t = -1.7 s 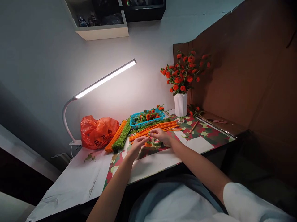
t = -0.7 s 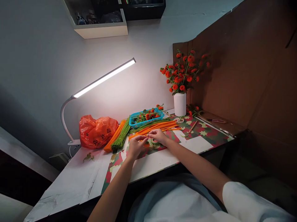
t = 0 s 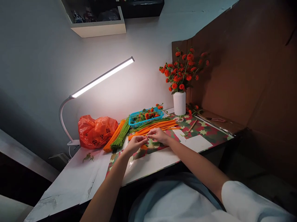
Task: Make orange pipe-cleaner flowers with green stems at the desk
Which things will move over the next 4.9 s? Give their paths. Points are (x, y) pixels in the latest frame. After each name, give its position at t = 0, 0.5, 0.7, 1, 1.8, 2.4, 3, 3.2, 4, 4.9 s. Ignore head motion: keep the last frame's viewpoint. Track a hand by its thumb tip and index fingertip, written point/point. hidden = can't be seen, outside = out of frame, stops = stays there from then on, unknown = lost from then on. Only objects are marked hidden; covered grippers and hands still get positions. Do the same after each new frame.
orange pipe-cleaner flower with green stem: (144, 146) (145, 147) (142, 146) (145, 148) (142, 147) (142, 152) (142, 149) (139, 150) hidden (140, 137)
left hand: (149, 140)/(149, 143) (151, 139)/(148, 143) (149, 141)/(148, 146) (150, 140)/(149, 144) (150, 139)/(147, 145) (150, 142)/(147, 146) (149, 139)/(147, 144) (148, 140)/(146, 144) (137, 127)/(137, 131) (137, 129)/(137, 129)

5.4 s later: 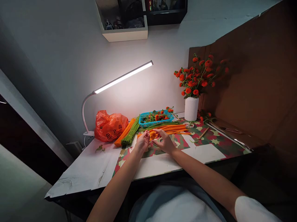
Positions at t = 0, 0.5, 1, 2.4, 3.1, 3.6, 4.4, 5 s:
orange pipe-cleaner flower with green stem: (152, 135) (157, 134) (155, 134) (156, 134) stops
roll of green floral tape: (156, 144) (158, 144) (161, 143) stops
right hand: (151, 141)/(152, 131) (156, 137)/(155, 133) (155, 137)/(156, 133) (155, 137)/(154, 133) (158, 133)/(158, 135) (156, 139)/(155, 130) (154, 137)/(153, 129) (159, 133)/(161, 139)

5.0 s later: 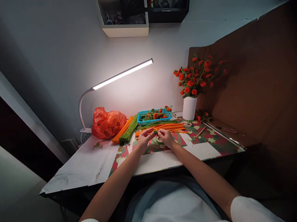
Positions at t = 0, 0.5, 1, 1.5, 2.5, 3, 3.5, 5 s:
left hand: (154, 133)/(153, 129) (154, 132)/(155, 129) (157, 138)/(157, 136) (154, 135)/(154, 136) (154, 135)/(154, 135) (155, 134)/(156, 135) (151, 130)/(152, 130) (154, 132)/(154, 132)
right hand: (157, 131)/(159, 137) (158, 132)/(159, 137) (157, 136)/(158, 140) (156, 134)/(157, 138) (155, 136)/(157, 139) (156, 136)/(158, 139) (157, 131)/(157, 132) (158, 132)/(156, 132)

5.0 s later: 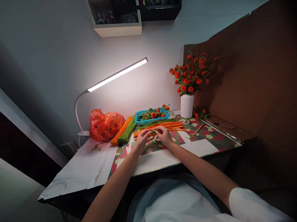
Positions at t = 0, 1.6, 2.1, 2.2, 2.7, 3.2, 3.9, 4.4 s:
orange pipe-cleaner flower with green stem: (153, 133) (134, 120) hidden hidden hidden hidden hidden hidden
left hand: (152, 132)/(152, 131) (133, 121)/(133, 122) unknown
right hand: (156, 131)/(154, 131) (154, 134)/(153, 133) (154, 135)/(153, 136) (154, 136)/(152, 136) (154, 136)/(152, 137) (161, 129)/(160, 129) stops

